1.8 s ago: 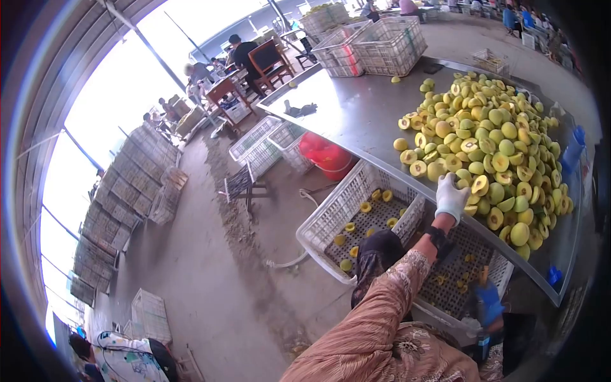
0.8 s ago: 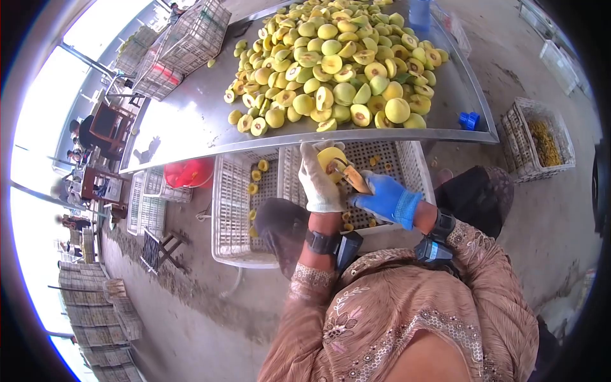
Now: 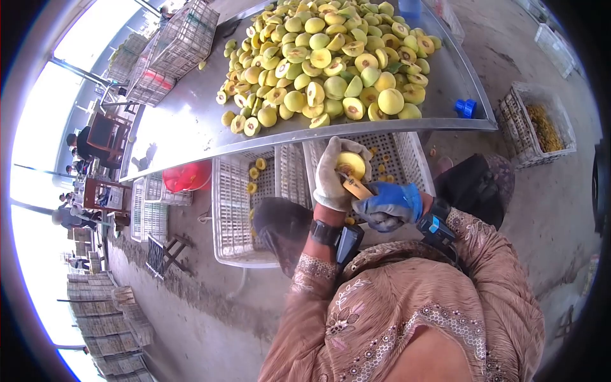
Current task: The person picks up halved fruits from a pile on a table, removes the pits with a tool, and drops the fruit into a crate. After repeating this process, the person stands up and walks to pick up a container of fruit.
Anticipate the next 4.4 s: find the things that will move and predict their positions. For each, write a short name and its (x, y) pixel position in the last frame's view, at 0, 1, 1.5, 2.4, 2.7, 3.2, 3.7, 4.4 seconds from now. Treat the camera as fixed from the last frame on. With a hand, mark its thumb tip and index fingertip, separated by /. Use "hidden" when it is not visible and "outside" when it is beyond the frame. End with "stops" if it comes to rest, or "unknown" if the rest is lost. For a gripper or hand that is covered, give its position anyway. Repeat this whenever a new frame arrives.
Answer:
wooden-handled pitting tool: (356, 187) (377, 175) (365, 156) (347, 170) (348, 169) (350, 178) (363, 177) (373, 190)
yellow-green peach half: hidden hidden (297, 117) (327, 157) (327, 155) (334, 160) (350, 160) (265, 169)
left hand: (329, 139)/(352, 147) (304, 106)/(294, 89) (275, 115)/(296, 106) (301, 148)/(323, 142) (297, 148)/(323, 141) (312, 148)/(330, 145) (336, 135)/(349, 145) (247, 151)/(251, 152)
right hand: (357, 206)/(362, 209) (375, 191)/(380, 193) (366, 179)/(364, 170) (346, 191)/(346, 172) (345, 191)/(342, 174) (351, 198)/(347, 179) (363, 200)/(362, 205) (375, 208)/(384, 206)

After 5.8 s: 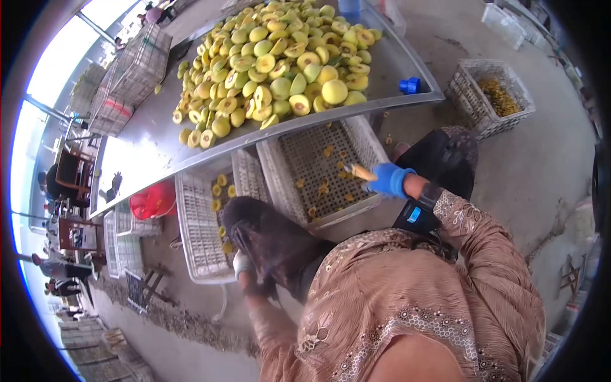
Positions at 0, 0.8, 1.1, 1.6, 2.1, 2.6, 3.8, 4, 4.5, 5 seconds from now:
wooden-handled pitting tool: (361, 172) hidden hidden hidden (370, 72) hidden hidden hidden hidden hidden
white plastic crate with a few pitted peach halves: (216, 220) (222, 225) (226, 237) (216, 229) (209, 226) stops
left hand: (249, 246)/(251, 249) (258, 251)/(257, 253) (258, 248)/(256, 252) (252, 249)/(241, 255) (228, 375)/(240, 375) outside outside outside outside outside
right hand: (364, 190)/(373, 183) (401, 102)/(399, 94) (380, 94)/(383, 93) (389, 102)/(394, 101) (375, 99)/(378, 100) (311, 105)/(315, 98) (139, 269)/(141, 268) (127, 278)/(131, 273) (146, 319)/(146, 314) (137, 348)/(143, 341)

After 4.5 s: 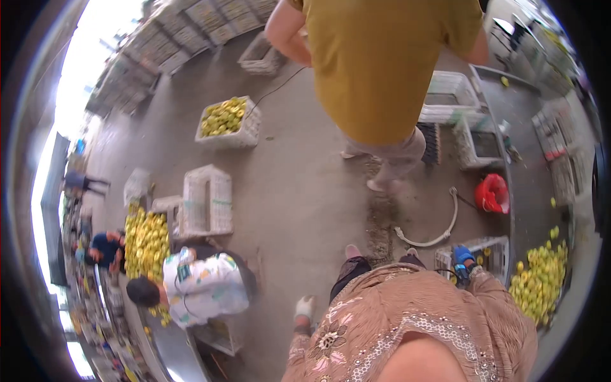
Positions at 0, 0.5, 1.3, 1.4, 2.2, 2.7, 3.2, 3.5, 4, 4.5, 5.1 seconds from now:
left hand: (315, 295)/(312, 294) (293, 272)/(293, 271) (308, 249)/(306, 246) (312, 241)/(310, 240) (317, 212)/(316, 211) (310, 210)/(310, 209) (301, 210)/(301, 208) (293, 215)/(294, 213) (281, 244)/(281, 241) (289, 213)/(290, 210) (238, 201)/(238, 197)
right hand: (451, 253)/(452, 248) (431, 241)/(435, 245) (435, 226)/(437, 232) (432, 229)/(435, 235) (399, 237)/(403, 242) (399, 237)/(401, 242) (403, 225)/(408, 230) (395, 235)/(401, 235) (411, 234)/(414, 238) (395, 235)/(398, 234) (334, 162)/(335, 150)

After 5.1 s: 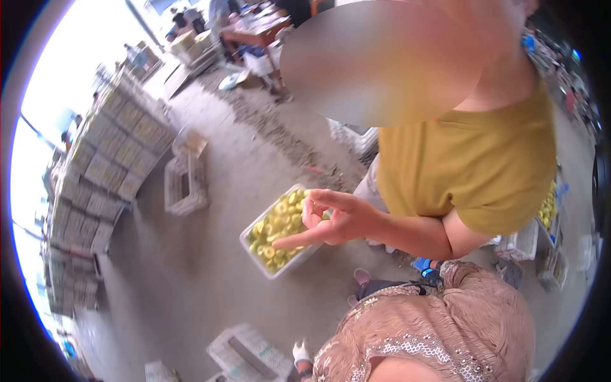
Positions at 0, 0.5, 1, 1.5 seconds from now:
left hand: (310, 342)/(304, 338) (277, 336)/(275, 336) (233, 327)/(234, 328) (197, 304)/(198, 304)
right hand: (374, 245)/(367, 236) (260, 241)/(244, 248) (336, 291)/(341, 292) (301, 269)/(309, 269)

